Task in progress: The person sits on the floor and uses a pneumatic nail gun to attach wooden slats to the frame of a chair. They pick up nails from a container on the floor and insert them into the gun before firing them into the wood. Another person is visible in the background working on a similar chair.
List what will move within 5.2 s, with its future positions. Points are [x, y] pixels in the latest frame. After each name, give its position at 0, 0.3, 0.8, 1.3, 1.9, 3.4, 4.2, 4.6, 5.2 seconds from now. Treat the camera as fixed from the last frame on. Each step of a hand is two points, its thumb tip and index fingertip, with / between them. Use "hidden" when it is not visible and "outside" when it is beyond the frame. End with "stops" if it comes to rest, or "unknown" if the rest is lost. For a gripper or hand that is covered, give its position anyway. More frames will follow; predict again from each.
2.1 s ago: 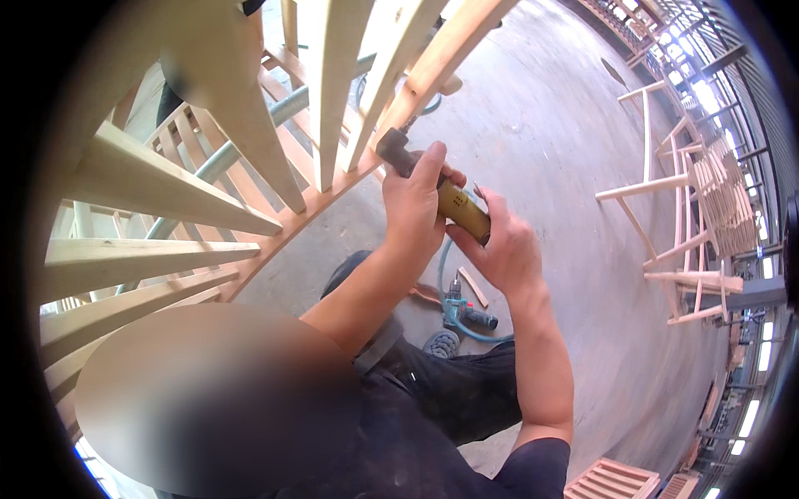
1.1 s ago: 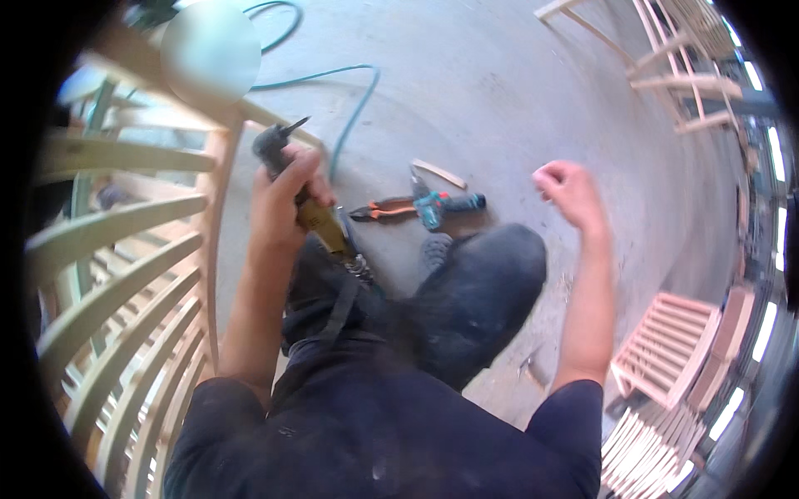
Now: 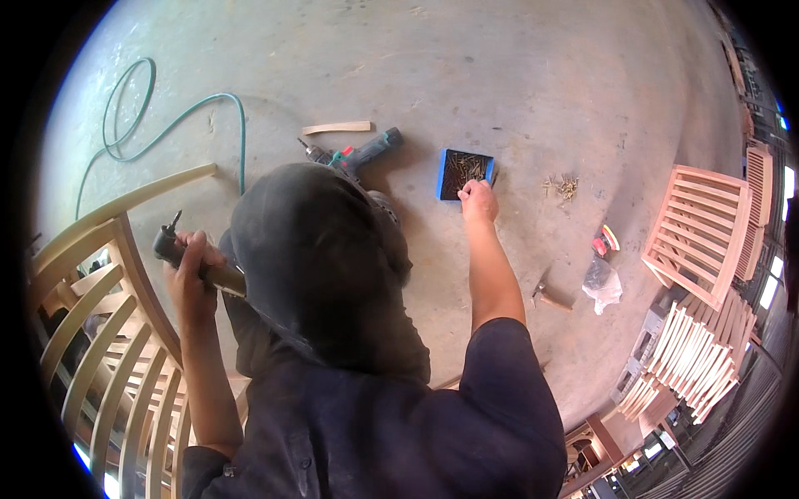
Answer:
yellow and black pneumatic angle driver: [207, 266] [208, 272] [210, 292] [245, 273] [252, 246] [188, 361] stops
left hand: [197, 236]/[195, 243] [194, 240]/[193, 247] [193, 258]/[192, 264] [237, 234]/[232, 244] [246, 211]/[240, 220] [167, 341]/[174, 347] stops
right hand: [461, 195]/[466, 194] [480, 170]/[485, 159] [472, 190]/[484, 179] [490, 252]/[489, 250] [534, 195]/[535, 198] [55, 276]/[57, 265] [52, 266]/[55, 257] [50, 276]/[52, 275] [52, 267]/[46, 277]

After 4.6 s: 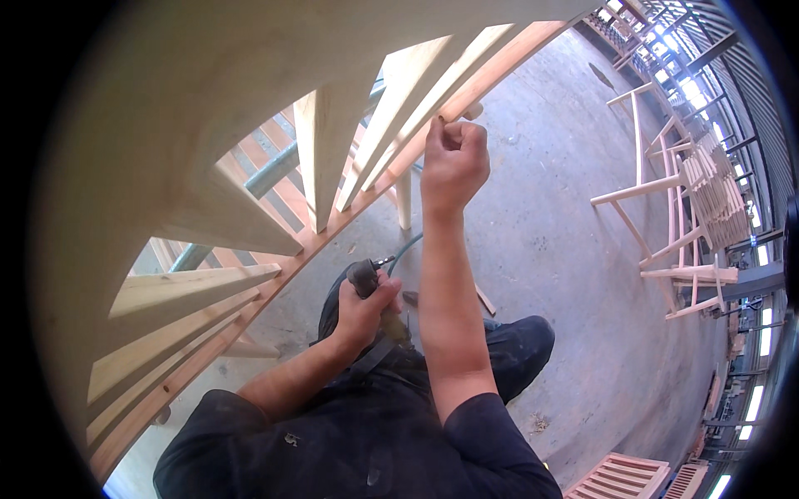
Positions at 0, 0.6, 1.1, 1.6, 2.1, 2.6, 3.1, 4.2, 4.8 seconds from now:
right hand: [434, 123]/[448, 136] [441, 129]/[442, 122] [435, 129]/[437, 122] [438, 135]/[437, 118] [441, 134]/[439, 116] [441, 125]/[445, 119] [442, 124]/[449, 123] [437, 126]/[465, 120] [439, 126]/[442, 124]

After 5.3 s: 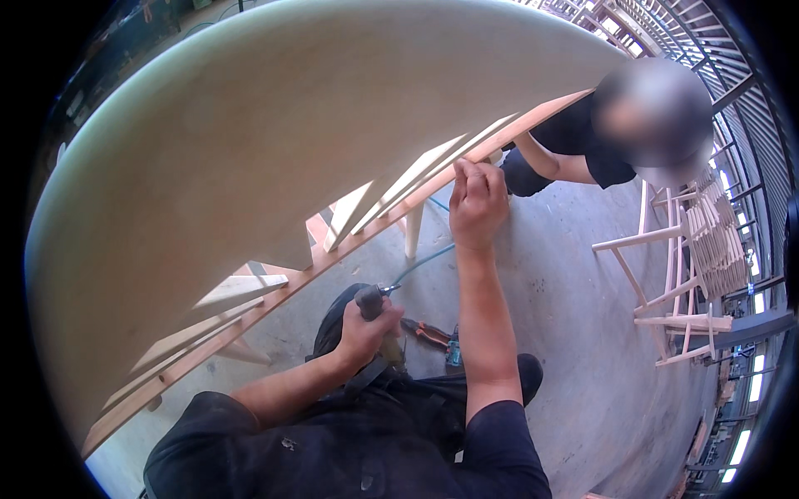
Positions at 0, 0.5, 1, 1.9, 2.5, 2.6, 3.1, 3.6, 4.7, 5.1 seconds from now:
yellow and black pneumatic angle driver: [385, 334] [383, 335] [430, 283] [482, 226] [481, 224] [481, 224] [484, 216] stops
left hand: [398, 308]/[390, 318] [397, 306]/[386, 316] [445, 247]/[433, 254] [483, 182]/[465, 191] [488, 184]/[471, 194] [487, 182]/[471, 194] [488, 184]/[475, 189] stops
right hand: [460, 166]/[466, 165] [459, 163]/[476, 168] [502, 242]/[487, 241] [495, 249]/[504, 239] [490, 252]/[497, 245] [489, 253]/[495, 246] [494, 247]/[491, 248] [477, 251]/[506, 221] stops

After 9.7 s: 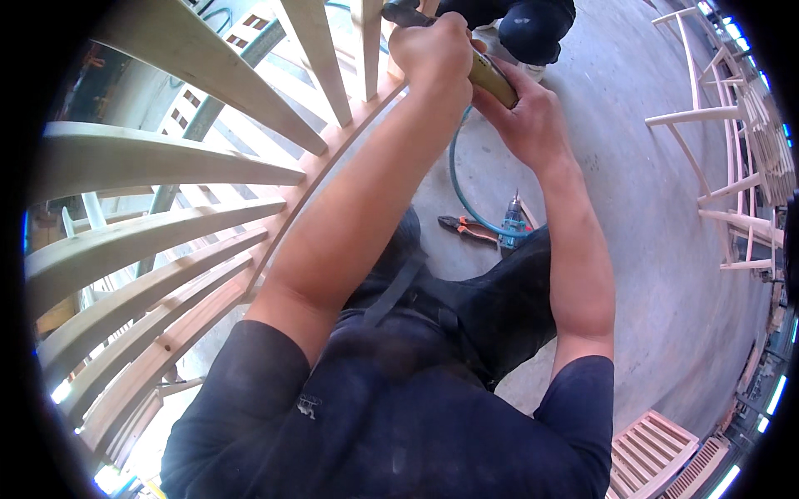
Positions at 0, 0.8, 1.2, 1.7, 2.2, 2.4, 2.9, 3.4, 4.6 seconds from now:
yellow and black pneumatic angle driver: [472, 65] [468, 63] [463, 63] [461, 62] [458, 62] [460, 63] [458, 62] [457, 59] [444, 56]
left hand: [460, 26]/[450, 28] [457, 22]/[452, 29] [457, 23]/[449, 30] [450, 26]/[445, 30] [449, 21]/[428, 5] [449, 21]/[428, 5] [449, 22]/[445, 22] [448, 22]/[447, 30] [433, 49]/[370, 27]
right hand: [465, 93]/[496, 51] [461, 93]/[497, 51] [456, 91]/[494, 53] [454, 89]/[492, 51] [450, 89]/[493, 50] [449, 90]/[487, 52] [450, 89]/[498, 50] [450, 87]/[491, 52] [451, 81]/[490, 67]

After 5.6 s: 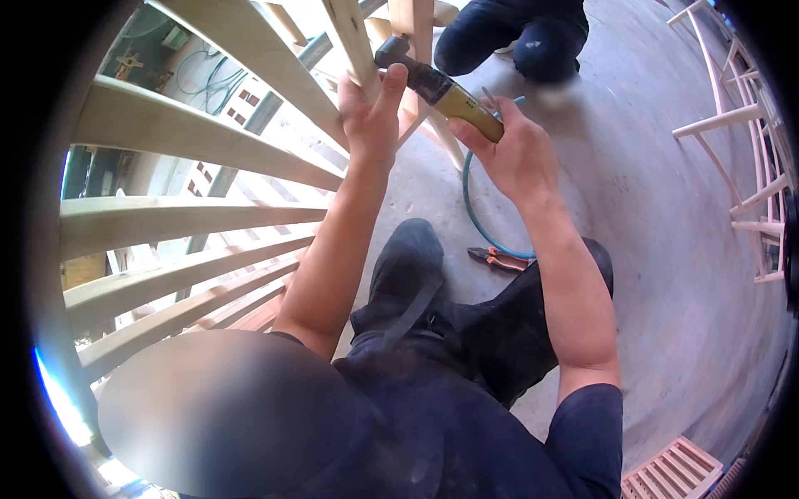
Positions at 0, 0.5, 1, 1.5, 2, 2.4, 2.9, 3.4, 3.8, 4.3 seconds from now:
yellow and black pneumatic angle driver: [451, 96] [449, 94] [449, 91] [448, 92] [448, 92] [448, 92] [449, 93] [449, 93] [439, 92] [427, 100]
left hand: [395, 66]/[381, 66] [396, 66]/[378, 69] [393, 63]/[381, 68] [395, 63]/[380, 67] [394, 64]/[380, 67] [395, 61]/[382, 61] [398, 62]/[383, 60] [399, 59]/[385, 57] [405, 64]/[383, 57] [403, 111]/[407, 103]
right hand: [452, 125]/[490, 109] [452, 125]/[499, 93] [453, 123]/[501, 87] [450, 126]/[494, 92] [451, 126]/[493, 98] [451, 123]/[501, 85] [453, 123]/[494, 94] [452, 123]/[495, 92] [442, 129]/[492, 99] [433, 137]/[492, 97]

